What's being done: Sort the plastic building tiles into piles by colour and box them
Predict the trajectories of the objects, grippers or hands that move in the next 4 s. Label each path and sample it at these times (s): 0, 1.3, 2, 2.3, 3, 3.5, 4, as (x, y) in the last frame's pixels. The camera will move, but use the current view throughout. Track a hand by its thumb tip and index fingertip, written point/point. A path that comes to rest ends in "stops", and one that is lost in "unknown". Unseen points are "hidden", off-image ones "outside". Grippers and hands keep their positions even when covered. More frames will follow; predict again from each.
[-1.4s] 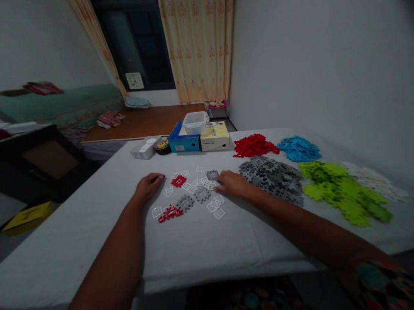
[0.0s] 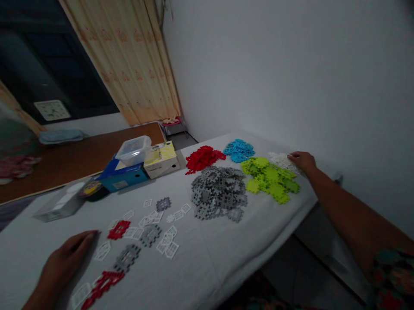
small white tile: hidden hidden (171, 205) (177, 200) (281, 152) hidden hidden
right hand: (288, 156)/(290, 158) (162, 226)/(160, 224) (169, 209)/(164, 206) (175, 206)/(171, 202) (280, 152)/(279, 150) (284, 146)/(283, 151) (183, 214)/(178, 214)

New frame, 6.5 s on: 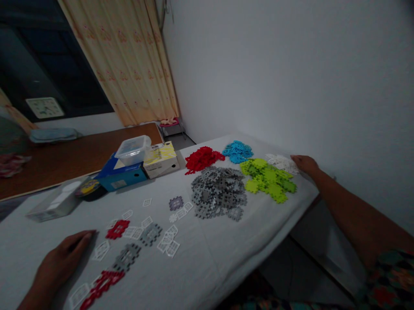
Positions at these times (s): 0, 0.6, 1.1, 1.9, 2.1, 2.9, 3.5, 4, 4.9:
red square tile: (118, 229) (118, 229) (119, 234) (188, 160) hidden hidden hidden hidden hidden
red triangular tile: (102, 286) (102, 286) (102, 286) (102, 286) (102, 286) (97, 298) outside (185, 153) hidden
left hand: (87, 235)/(92, 235) (92, 239)/(96, 237) (93, 239)/(99, 237) (92, 239)/(99, 237) (92, 238)/(99, 237) (93, 239)/(100, 237) (93, 237)/(97, 239) stops
right hand: (292, 158)/(290, 161) (184, 229)/(178, 226) (124, 240)/(125, 232) (185, 163)/(186, 159) (190, 167)/(187, 162) (114, 295)/(101, 291) (98, 294)/(103, 291) (190, 153)/(190, 151) (201, 154)/(197, 154)

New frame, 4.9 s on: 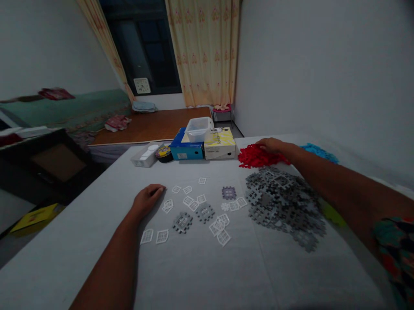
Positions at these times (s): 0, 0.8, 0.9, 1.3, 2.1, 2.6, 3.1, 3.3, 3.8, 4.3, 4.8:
grey square tile: (205, 212) (206, 212) (205, 211) (275, 168) hidden hidden hidden hidden hidden hidden hidden
grey square tile: (183, 222) (183, 222) (183, 222) (183, 222) (184, 224) (185, 219) (301, 173) (294, 179) hidden hidden hidden
purple-grey square tile: (229, 193) (229, 193) (229, 193) (229, 193) (229, 193) (229, 193) (229, 193) (229, 193) (227, 192) (250, 185) (291, 176)
right hand: (264, 147)/(257, 146) (209, 224)/(199, 211) (204, 223)/(196, 209) (268, 175)/(265, 166) (196, 231)/(188, 223) (189, 229)/(179, 221) (290, 179)/(289, 161) (290, 183)/(290, 166) (231, 199)/(227, 193) (251, 193)/(249, 181) (280, 183)/(277, 173)

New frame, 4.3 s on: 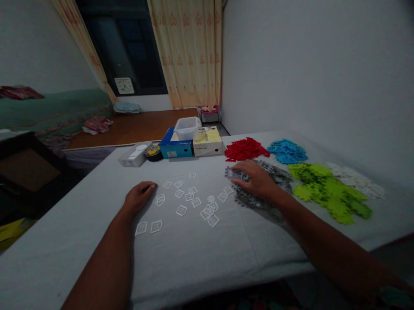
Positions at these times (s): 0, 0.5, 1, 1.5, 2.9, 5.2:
purple-grey square tile: (233, 174) (265, 164) hidden hidden hidden hidden
left hand: (155, 187)/(156, 187) (155, 187)/(156, 187) (159, 187)/(162, 187) (180, 188)/(185, 189) (151, 188)/(153, 189) (155, 191)/(154, 190)
right hand: (234, 180)/(232, 171) (257, 170)/(254, 163) (213, 200)/(209, 202) (197, 187)/(190, 185) (214, 193)/(215, 194) (355, 156)/(350, 157)

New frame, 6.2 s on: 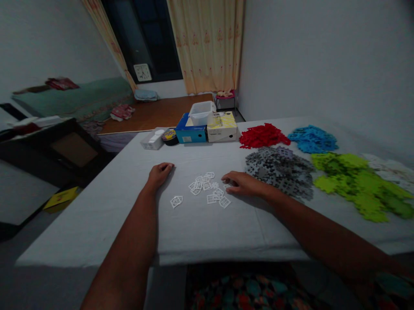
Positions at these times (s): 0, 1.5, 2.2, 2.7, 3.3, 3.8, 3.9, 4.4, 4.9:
small white tile: hidden hidden hidden (217, 174) (327, 158) outside hidden hidden hidden
right hand: (228, 192)/(223, 186) (377, 138)/(370, 135) (204, 191)/(198, 185) (216, 173)/(212, 173) (330, 161)/(328, 159) outside outside (260, 181)/(253, 176) (219, 189)/(215, 182)

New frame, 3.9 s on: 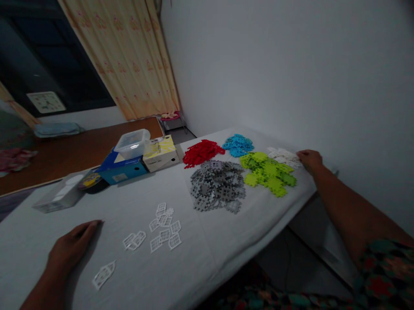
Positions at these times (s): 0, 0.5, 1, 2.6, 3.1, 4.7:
right hand: (300, 153)/(301, 155) (199, 204)/(193, 202) (167, 228)/(161, 223) (228, 166)/(224, 163) (169, 214)/(163, 210) (224, 163)/(220, 159)

